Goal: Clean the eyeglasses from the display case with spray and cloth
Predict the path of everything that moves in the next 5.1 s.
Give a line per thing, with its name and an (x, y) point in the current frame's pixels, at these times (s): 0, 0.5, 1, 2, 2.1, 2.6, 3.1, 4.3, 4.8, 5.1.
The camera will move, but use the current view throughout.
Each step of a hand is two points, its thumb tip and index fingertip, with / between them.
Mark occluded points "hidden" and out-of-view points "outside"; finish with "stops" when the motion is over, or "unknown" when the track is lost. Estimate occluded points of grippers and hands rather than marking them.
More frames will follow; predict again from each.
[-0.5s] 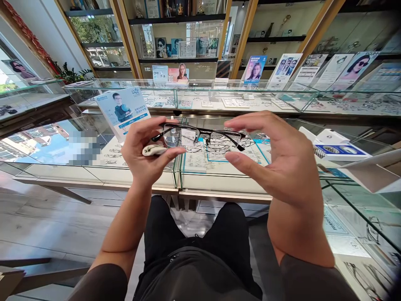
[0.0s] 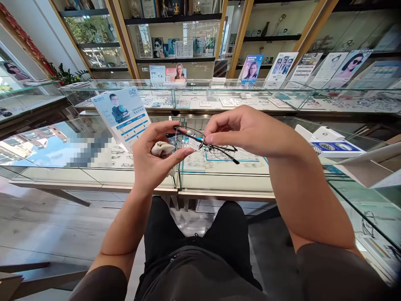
black half-rim eyeglasses: (202, 142) (254, 142) (260, 151) (261, 149) (257, 147) (239, 140) stops
thin wire-frame eyeglasses: hidden hidden hidden hidden hidden (243, 143) (245, 139) (189, 122) stops
cream cleaning cloth: (162, 150) (155, 156) (158, 150) (159, 149) (159, 149) (160, 149) (159, 147) (176, 135) (170, 135) (170, 134)
left hand: (197, 149)/(181, 124) (170, 139)/(166, 136) (166, 146)/(161, 146) (163, 149)/(161, 150) (163, 149)/(161, 150) (163, 151)/(162, 152) (162, 150)/(161, 151) (190, 122)/(187, 124) (175, 117)/(173, 118) (167, 110)/(172, 115)
right hand: (200, 142)/(208, 146) (251, 139)/(253, 140) (258, 147)/(254, 146) (257, 143)/(256, 145) (251, 141)/(254, 143) (244, 144)/(245, 141) (249, 136)/(251, 137) (194, 118)/(195, 121) (196, 120)/(198, 125) (196, 119)/(198, 124)

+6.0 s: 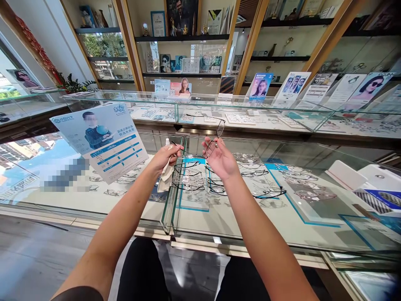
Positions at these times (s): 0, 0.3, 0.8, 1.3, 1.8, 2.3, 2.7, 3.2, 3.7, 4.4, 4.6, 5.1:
thin wire-frame eyeglasses: (214, 138) (218, 135) (216, 137) (209, 143) (188, 156) (197, 151) (198, 148) (201, 148) stops
cream cleaning cloth: (166, 176) (153, 178) (152, 177) (152, 176) (151, 174) (151, 174) (151, 174) (151, 174) (151, 174) (165, 161) (175, 166) (188, 178)
small white spray bottle: (167, 144) (167, 144) (167, 147) (176, 145) (177, 154) (178, 156) (171, 150) (157, 146) (161, 146) stops
left hand: (182, 146)/(183, 149) (170, 147)/(168, 151) (172, 150)/(169, 146) (181, 144)/(181, 148) (181, 145)/(178, 159) (185, 150)/(180, 162) (177, 142)/(177, 152) (161, 148)/(159, 143) (164, 145)/(155, 139) (165, 148)/(162, 153) (172, 142)/(168, 148) (190, 156)/(192, 161)
right hand: (216, 139)/(216, 142) (222, 138)/(220, 142) (220, 139)/(219, 142) (209, 145)/(211, 148) (187, 157)/(190, 161) (195, 151)/(196, 155) (198, 150)/(201, 153) (200, 149)/(203, 153) stops

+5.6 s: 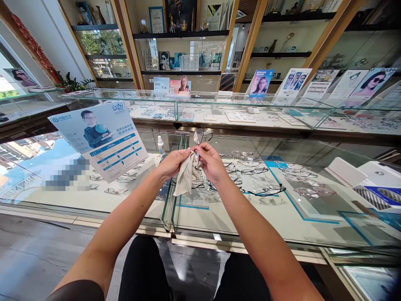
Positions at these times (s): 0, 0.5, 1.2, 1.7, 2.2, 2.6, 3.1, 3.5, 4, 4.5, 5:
thin wire-frame eyeglasses: (198, 145) (200, 145) (200, 145) (200, 145) (200, 144) (199, 144) (200, 144) (196, 145) (195, 146) (199, 147) (191, 151)
cream cleaning cloth: (185, 174) (188, 174) (190, 174) (191, 172) (192, 172) (191, 171) (192, 172) (189, 172) (187, 174) (177, 167) (161, 166)
left hand: (192, 150)/(197, 156) (199, 157)/(200, 163) (200, 161)/(203, 164) (199, 163)/(200, 158) (199, 164)/(199, 161) (199, 164)/(200, 159) (201, 163)/(201, 160) (201, 162)/(198, 156) (195, 152)/(196, 155) (187, 143)/(194, 150) (186, 144)/(182, 148)

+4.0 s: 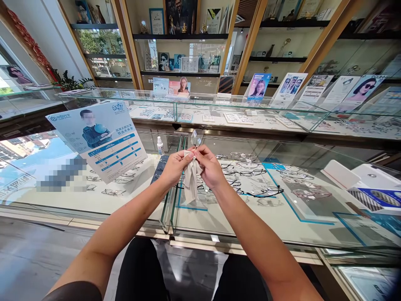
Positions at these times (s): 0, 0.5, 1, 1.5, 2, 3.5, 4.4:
thin wire-frame eyeglasses: (195, 147) (199, 149) (191, 152) (189, 154) (187, 155) (188, 156) (185, 158)
cream cleaning cloth: (191, 176) (186, 167) (179, 167) (177, 167) (179, 168) (183, 164) (181, 164)
left hand: (195, 154)/(196, 157) (187, 144)/(194, 151) (186, 145)/(182, 149) (185, 143)/(180, 149) (186, 144)/(184, 151) (190, 152)/(189, 148) (186, 145)/(185, 150)
right hand: (195, 151)/(197, 154) (202, 146)/(203, 151) (196, 152)/(197, 158) (193, 154)/(193, 159) (188, 157)/(190, 161) (188, 157)/(191, 161) (184, 160)/(189, 166)

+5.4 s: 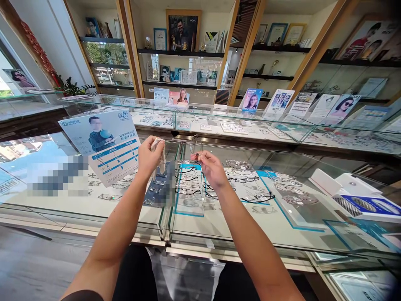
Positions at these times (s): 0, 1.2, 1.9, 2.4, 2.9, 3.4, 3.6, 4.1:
thin wire-frame eyeglasses: (187, 154) (202, 152) (210, 107) (211, 108) (213, 107) (213, 106) (215, 105) (217, 106)
cream cleaning cloth: (160, 156) (168, 186) stops
left hand: (164, 141)/(162, 147) (198, 160)/(190, 141) (199, 114)/(178, 92) (204, 115)/(183, 101) (202, 115)/(184, 95) (201, 114)/(187, 93) (201, 114)/(189, 94) (201, 114)/(189, 96)
right hand: (200, 155)/(201, 162) (208, 147)/(207, 154) (222, 124)/(235, 105) (224, 120)/(236, 100) (231, 118)/(239, 99) (230, 121)/(238, 100) (233, 119)/(242, 97) (233, 120)/(244, 97)

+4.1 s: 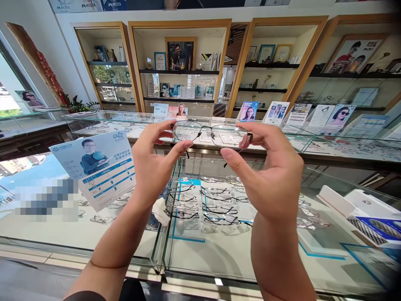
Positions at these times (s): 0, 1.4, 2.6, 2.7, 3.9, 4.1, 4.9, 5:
thin wire-frame eyeglasses: (207, 134) (201, 129) (193, 129) (192, 129) (198, 132) stops
left hand: (192, 141)/(179, 123) (193, 139)/(174, 112) (190, 142)/(151, 118) (188, 140)/(151, 117) (194, 146)/(156, 118) (194, 143)/(159, 118) (192, 140)/(168, 115) (190, 140)/(168, 114)
right hand: (225, 148)/(235, 126) (217, 150)/(232, 125) (216, 144)/(227, 119) (227, 140)/(230, 122) (243, 132)/(235, 128) (245, 132)/(235, 126) (235, 134)/(231, 133) (232, 135)/(229, 132)

